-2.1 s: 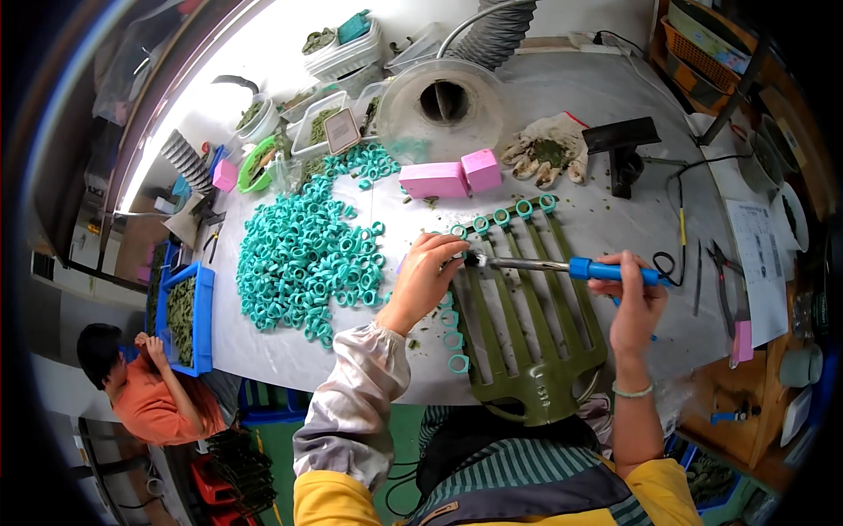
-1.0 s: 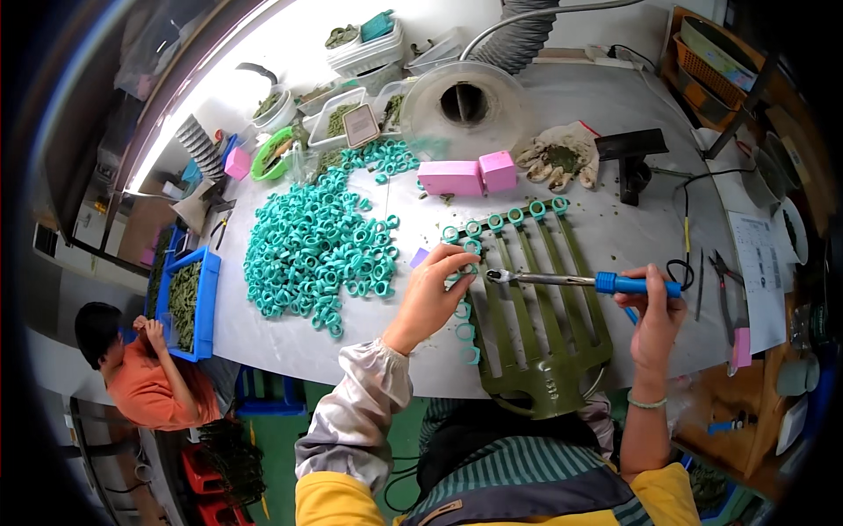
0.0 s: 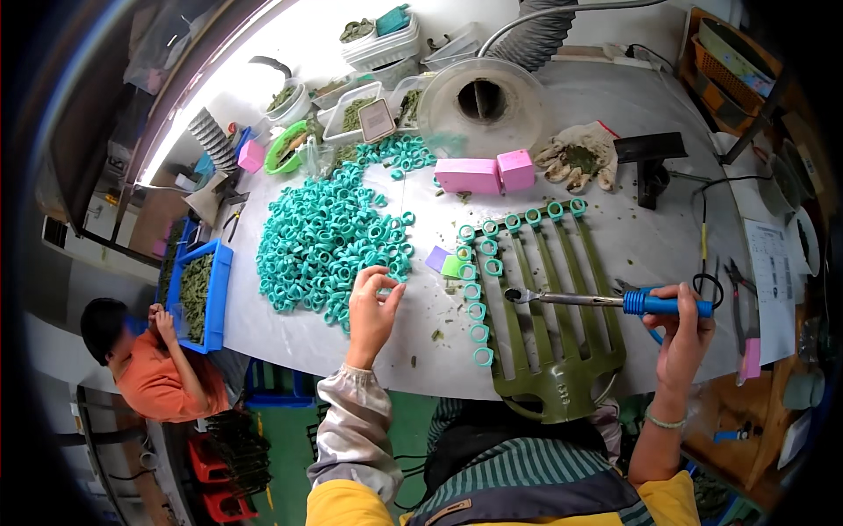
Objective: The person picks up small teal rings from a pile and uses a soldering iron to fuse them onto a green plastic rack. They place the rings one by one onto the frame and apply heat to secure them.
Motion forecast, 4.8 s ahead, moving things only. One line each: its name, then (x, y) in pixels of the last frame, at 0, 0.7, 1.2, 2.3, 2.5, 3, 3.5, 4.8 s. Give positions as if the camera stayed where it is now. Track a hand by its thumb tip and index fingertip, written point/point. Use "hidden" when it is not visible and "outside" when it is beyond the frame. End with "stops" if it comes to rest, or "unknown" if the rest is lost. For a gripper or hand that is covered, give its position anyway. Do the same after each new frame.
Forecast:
blue-handled soldering iron: (611, 301) (599, 300) (616, 316) (609, 318) (612, 320) (624, 331) (626, 334) (631, 350)
small teal ring: (386, 291) (496, 291) stops
small teal ring: hidden hidden hidden hidden hidden hidden (396, 304) (507, 333)
left hand: (402, 291)/(395, 285) (497, 300)/(504, 280) (393, 297)/(402, 281) (502, 323)/(510, 302) (501, 322)/(509, 302) (400, 262)/(404, 254) (407, 308)/(407, 294) (422, 287)/(421, 279)
right hand: (686, 286)/(664, 295) (665, 288)/(642, 296) (693, 295)/(669, 305) (679, 301)/(656, 308) (682, 303)/(660, 314) (701, 307)/(677, 320) (705, 309)/(681, 323) (708, 318)/(684, 331)

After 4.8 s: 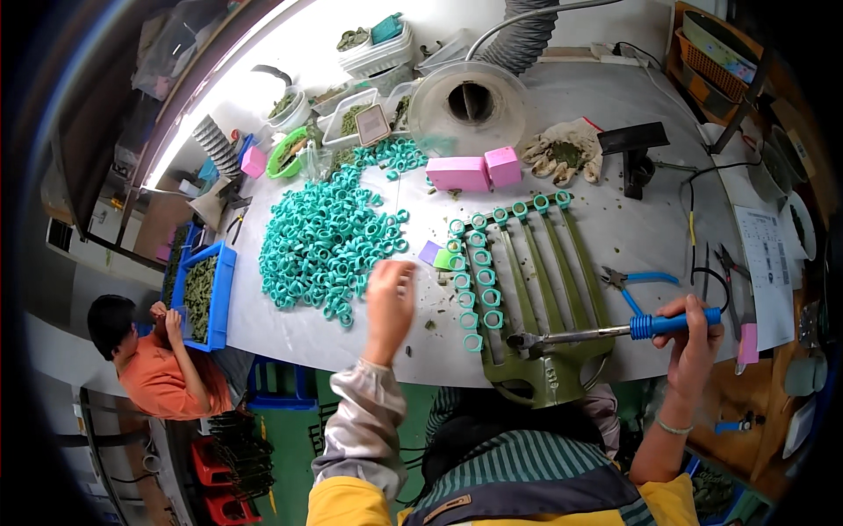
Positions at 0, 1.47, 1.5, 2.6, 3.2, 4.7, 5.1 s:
blue-handled soldering iron: (618, 331) (631, 330) (632, 330) (599, 248) (611, 258) (605, 267) (612, 269)
left hand: (415, 280)/(414, 272) (478, 333)/(486, 313) (470, 323)/(475, 303) (494, 244)/(503, 227) (449, 216)/(447, 205) (497, 263)/(507, 244) (501, 265)/(512, 246)
right hand: (694, 297)/(670, 311) (704, 301)/(682, 314) (709, 300)/(686, 315) (664, 235)/(643, 243) (682, 240)/(662, 250) (670, 255)/(648, 264) (678, 256)/(655, 266)

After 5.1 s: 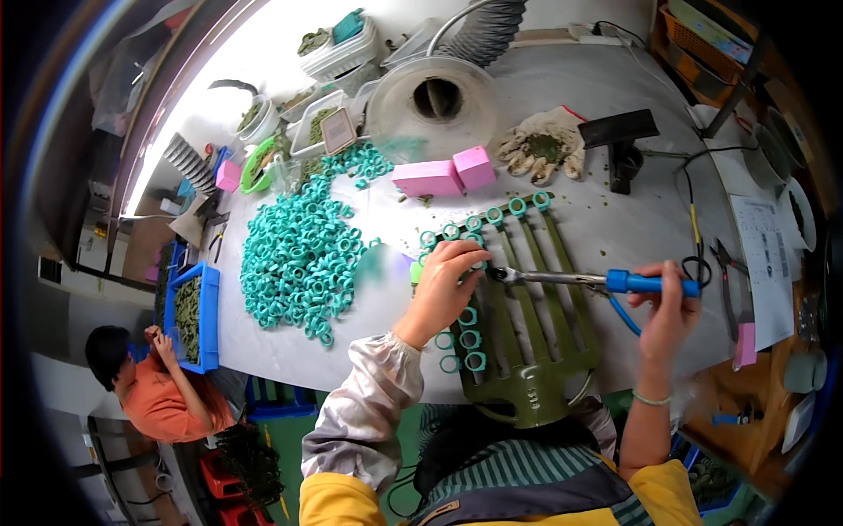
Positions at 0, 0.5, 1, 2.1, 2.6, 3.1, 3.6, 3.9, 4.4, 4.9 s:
blue-handled soldering iron: (595, 280) (603, 289) (594, 288) (614, 306) (602, 308) (615, 320) (620, 322) (609, 320) (626, 330) (629, 335)
small teal ring: hidden hidden hidden (445, 287) (488, 306) stops
small teal ring: hidden hidden hidden hidden hidden (383, 266) (435, 311) (496, 326) stops
small teal ring: hidden hidden hidden hidden hidden hidden (380, 303) (380, 303) (380, 303) (413, 321)
left hand: (477, 276)/(487, 256) (389, 246)/(383, 231) (482, 296)/(490, 271) (454, 298)/(460, 276) (488, 316)/(499, 296) (389, 274)/(383, 259) (441, 323)/(448, 303) (493, 338)/(503, 318) (440, 309)/(449, 288) (420, 332)/(420, 310)
right hand: (669, 265)/(644, 275) (684, 270)/(659, 281) (668, 272)/(643, 281) (692, 283)/(669, 294) (679, 283)/(652, 299) (695, 288)/(673, 303) (701, 291)/(676, 307) (684, 291)/(659, 304) (704, 296)/(682, 313) (711, 302)/(686, 318)

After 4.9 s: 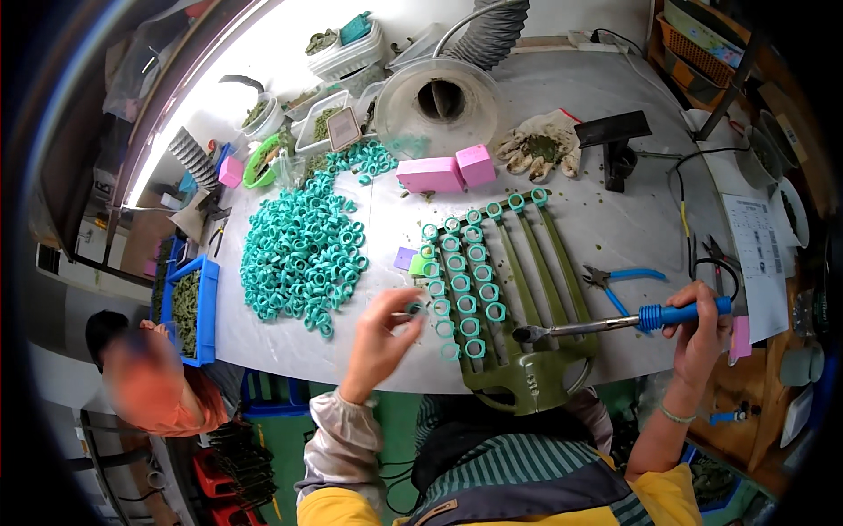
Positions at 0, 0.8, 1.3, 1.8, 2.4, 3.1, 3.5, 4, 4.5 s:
blue-handled soldering iron: (626, 321) (641, 314) (651, 295) (642, 286) (633, 278) (587, 247) (612, 265) (610, 274) (600, 268)
small teal ring: (415, 309) (488, 336) stops
small teal ring: hidden hidden hidden hidden (380, 243) (493, 232) stops
left hand: (421, 321)/(421, 299) (518, 377)/(524, 349) (375, 310)/(364, 283) (363, 257)/(351, 240) (386, 251)/(386, 236) (493, 243)/(500, 223) (453, 219)/(451, 209) (385, 251)/(380, 254) (494, 261)/(501, 241)
right hand: (704, 287)/(680, 303) (723, 286)/(701, 300) (741, 272)/(717, 284) (734, 263)/(712, 275) (721, 256)/(700, 270) (656, 242)/(632, 249) (689, 253)/(668, 263) (688, 258)/(666, 268) (674, 259)/(649, 268)

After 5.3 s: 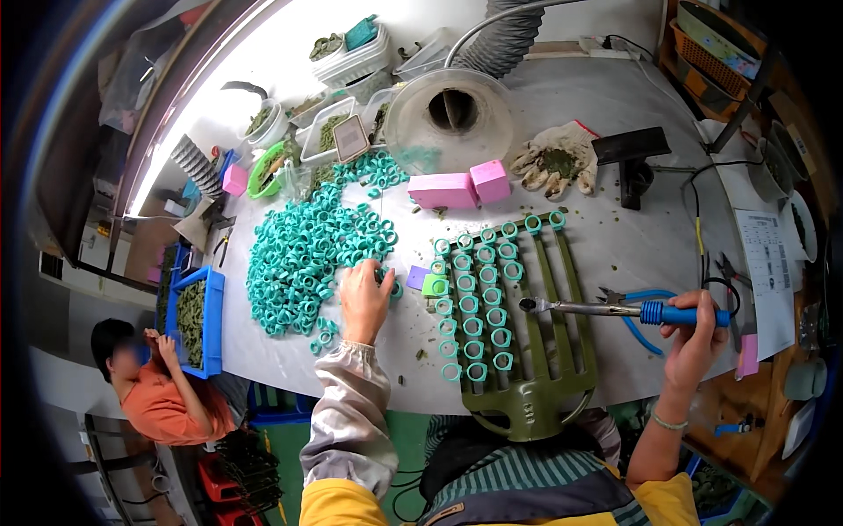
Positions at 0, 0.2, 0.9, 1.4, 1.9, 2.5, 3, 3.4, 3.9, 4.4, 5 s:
blue-handled soldering iron: (627, 310) (630, 311) (623, 309) (637, 323) (639, 327) (625, 325) (642, 341) (644, 340) (638, 342) (653, 346) (655, 351)
small teal ring: hidden (390, 268) (517, 297) stops
small teal ring: hidden hidden hidden hidden (403, 291) (523, 318) stops
small teal ring: hidden hidden hidden hidden hidden hidden hidden (382, 312) (526, 341) stops
left hand: (391, 275)/(377, 270) (395, 273)/(389, 263) (514, 309)/(523, 286) (461, 281)/(464, 264) (408, 297)/(409, 284) (521, 327)/(533, 306) (391, 298)/(401, 281) (391, 317)/(382, 305) (523, 350)/(534, 328) (498, 327)/(504, 308) (390, 295)/(386, 291)
right hand: (705, 295)/(682, 306) (707, 295)/(684, 308) (695, 299)/(672, 305) (715, 303)/(692, 319) (717, 308)/(694, 322) (695, 308)/(670, 320) (721, 316)/(699, 330) (726, 317)/(701, 332) (713, 320)/(690, 331) (730, 319)/(708, 334) (735, 325)/(711, 340)

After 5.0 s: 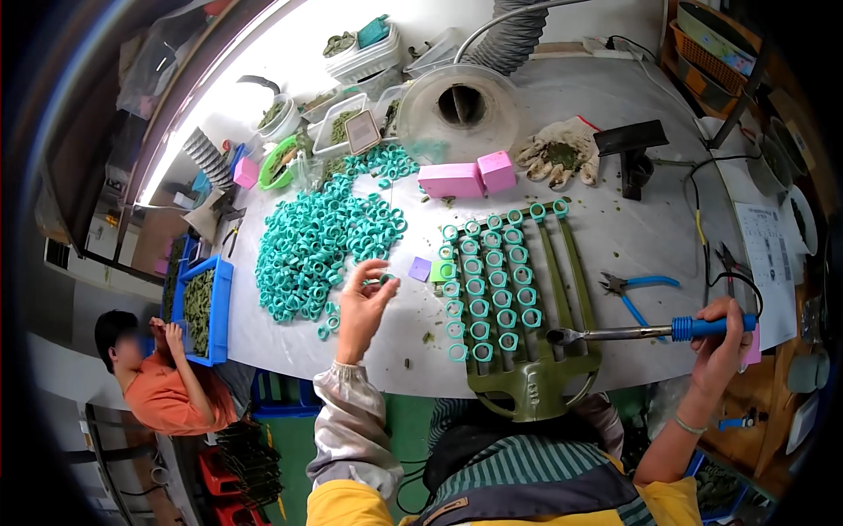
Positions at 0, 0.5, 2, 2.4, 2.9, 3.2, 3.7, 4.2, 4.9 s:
blue-handled soldering iron: (656, 331) (658, 334) (656, 280) (639, 259) (645, 265) (649, 274) (651, 278) (646, 273) (652, 289)
small teal ring: (385, 279) (505, 339) (531, 341) stops
small teal ring: hidden hidden (482, 248) (532, 232) stops
small teal ring: hidden hidden hidden hidden hidden hidden (373, 230) (522, 257) (535, 253)
left hand: (396, 279)/(393, 276) (509, 348)/(519, 326) (481, 260)/(485, 241) (535, 244)/(540, 227) (535, 241)/(539, 221) (369, 234)/(358, 229) (383, 224)/(370, 225) (526, 265)/(535, 245) (435, 218)/(427, 213)
right hand: (734, 303)/(712, 319) (735, 308)/(714, 322) (732, 273)/(708, 283) (707, 255)/(683, 262) (715, 260)/(693, 266) (725, 267)/(704, 275) (730, 270)/(706, 278) (717, 269)/(694, 277) (726, 277)/(704, 287)

